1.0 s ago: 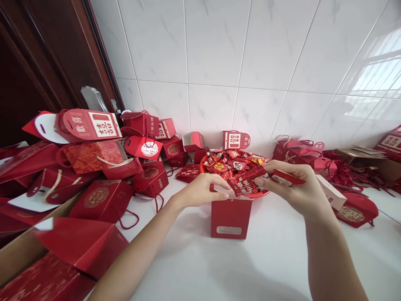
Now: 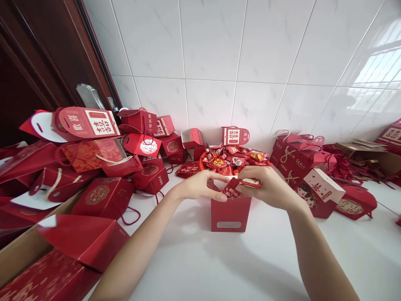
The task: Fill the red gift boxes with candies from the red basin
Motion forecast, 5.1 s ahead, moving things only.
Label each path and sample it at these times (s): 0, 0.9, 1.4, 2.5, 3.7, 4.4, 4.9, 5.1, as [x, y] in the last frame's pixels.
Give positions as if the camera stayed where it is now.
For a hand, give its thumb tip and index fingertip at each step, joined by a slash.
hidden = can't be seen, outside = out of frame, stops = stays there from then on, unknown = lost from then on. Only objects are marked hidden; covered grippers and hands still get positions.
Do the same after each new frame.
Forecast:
red gift box with oval window: [229, 210] [230, 208] [230, 209] [230, 208] [240, 194] [284, 167] [303, 165] [298, 185]
handful of red candy packets: [238, 186] [241, 186] [247, 171] hidden hidden hidden hidden hidden
left hand: [228, 201]/[235, 183] [228, 202]/[234, 181] [228, 201]/[233, 181] [226, 201]/[233, 184] [220, 166]/[219, 167] [224, 168]/[224, 159] [225, 178]/[225, 178] [224, 179]/[226, 179]
right hand: [237, 186]/[236, 188] [229, 194]/[232, 194] [241, 163]/[243, 165] [242, 175]/[239, 173] [249, 162]/[244, 169] [309, 145]/[311, 146] [323, 161]/[326, 163] [313, 177]/[314, 179]

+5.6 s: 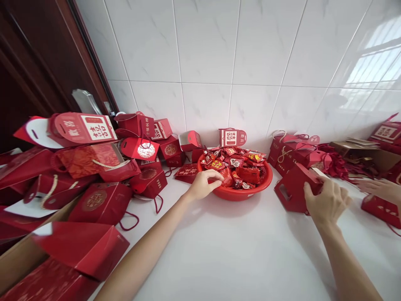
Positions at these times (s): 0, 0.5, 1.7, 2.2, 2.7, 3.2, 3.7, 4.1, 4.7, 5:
floral red gift box with gold characters: [187, 173] [187, 173] [189, 172] [181, 167] [221, 185] [223, 194] [228, 191] [233, 204] [231, 220] [231, 220]
left hand: [222, 182]/[223, 183] [222, 184]/[223, 184] [180, 171]/[180, 169] [174, 152]/[173, 145] [218, 180]/[227, 167] [231, 191]/[235, 172] [239, 193]/[234, 172] [222, 173]/[224, 166] [228, 192]/[233, 191] [229, 197]/[233, 204]
right hand: [305, 183]/[311, 178] [263, 194]/[261, 191] [250, 199]/[247, 203] [252, 200]/[248, 203] [243, 166]/[244, 167] [228, 188]/[237, 183] [239, 176]/[242, 185] [247, 171]/[248, 181] [251, 172]/[250, 177] [254, 167]/[251, 166]

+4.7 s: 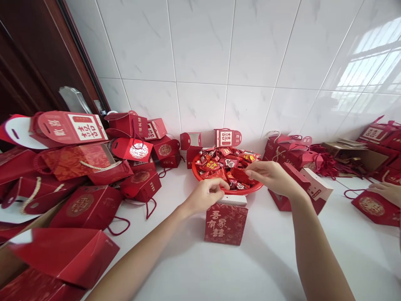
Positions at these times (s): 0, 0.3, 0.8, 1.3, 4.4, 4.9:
floral red gift box with gold characters: [226, 222] [225, 222] [218, 230] stops
handful of red and yellow candy packets: hidden hidden [242, 172] [254, 163] [241, 168] [237, 163]
left hand: [223, 193]/[228, 192] [224, 198]/[228, 205] [224, 181]/[229, 184] [235, 181]/[238, 173] [221, 161]/[224, 155] [232, 160]/[227, 167]
right hand: [246, 172]/[245, 177] [249, 168]/[246, 167] [241, 175]/[240, 169] [250, 160]/[252, 159] [233, 173]/[242, 166] [227, 166]/[234, 150]

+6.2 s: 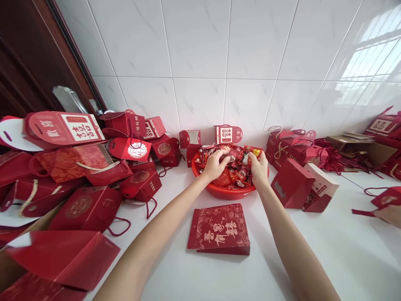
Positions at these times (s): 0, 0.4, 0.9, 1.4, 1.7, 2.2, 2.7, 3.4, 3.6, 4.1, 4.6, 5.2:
handful of red and yellow candy packets: [252, 156] [243, 155] [256, 154] [257, 152] [258, 153] [259, 154] [261, 151] [288, 138] [286, 139] [261, 149] [241, 159] [262, 157]
left hand: [229, 158]/[231, 155] [233, 159]/[232, 158] [233, 181]/[234, 177] [234, 165]/[235, 162] [234, 176]/[241, 175] [232, 158]/[232, 162] [220, 159]/[226, 155] [227, 165]/[230, 162] [230, 160]/[232, 161] [234, 162]/[236, 155] [218, 176]/[228, 155] [187, 235]/[211, 213]
right hand: [249, 152]/[250, 153] [237, 155]/[240, 152] [250, 150]/[254, 150] [249, 150]/[253, 150] [249, 150]/[253, 150] [251, 149]/[255, 149] [257, 146]/[261, 147] [283, 131]/[288, 131] [282, 133]/[286, 133] [257, 147]/[254, 145] [234, 165]/[230, 156] [255, 163]/[257, 152]

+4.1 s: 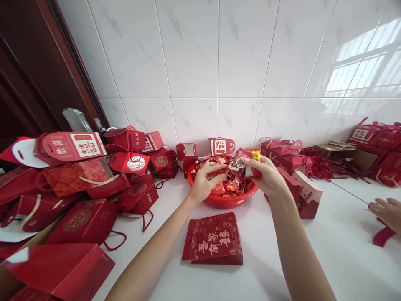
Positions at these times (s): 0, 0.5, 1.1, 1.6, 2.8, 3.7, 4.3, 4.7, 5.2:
floral red gift box with gold characters: [214, 239] [214, 239] [215, 240] [225, 241] [212, 215] [215, 221] stops
handful of red and yellow candy packets: [246, 161] [228, 170] [246, 167] [248, 167] [245, 172] [223, 184] [218, 181] [218, 189] [217, 198]
left hand: [225, 172]/[227, 166] [210, 186]/[218, 166] [182, 246]/[207, 223] [189, 250]/[213, 222] [211, 194]/[214, 192] [217, 206]/[222, 197] [212, 195]/[216, 195] [213, 208]/[219, 195] [213, 211]/[220, 194]
right hand: [241, 158]/[240, 157] [222, 175]/[220, 167] [239, 173]/[243, 163] [238, 174]/[241, 163] [235, 181]/[236, 172] [213, 195]/[216, 186] [215, 180]/[216, 179] unknown

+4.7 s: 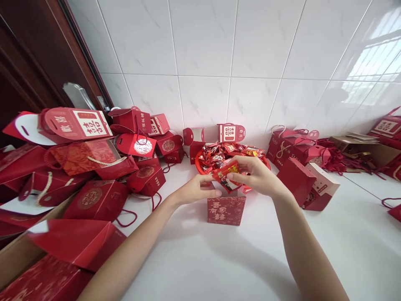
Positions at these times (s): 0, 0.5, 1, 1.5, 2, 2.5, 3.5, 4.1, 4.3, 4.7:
floral red gift box with gold characters: [226, 207] [226, 208] [226, 207] [226, 202] [226, 202] [227, 203] [357, 179] [349, 190] stops
handful of red and yellow candy packets: [230, 176] [228, 185] hidden hidden hidden hidden hidden hidden hidden hidden
left hand: [223, 195]/[228, 182] [223, 197]/[230, 181] [224, 196]/[228, 180] [222, 190]/[224, 168] [218, 189]/[219, 190] [220, 185]/[225, 178] [221, 186]/[224, 183] [222, 191]/[226, 184] [222, 193]/[226, 184] [219, 194]/[225, 182]

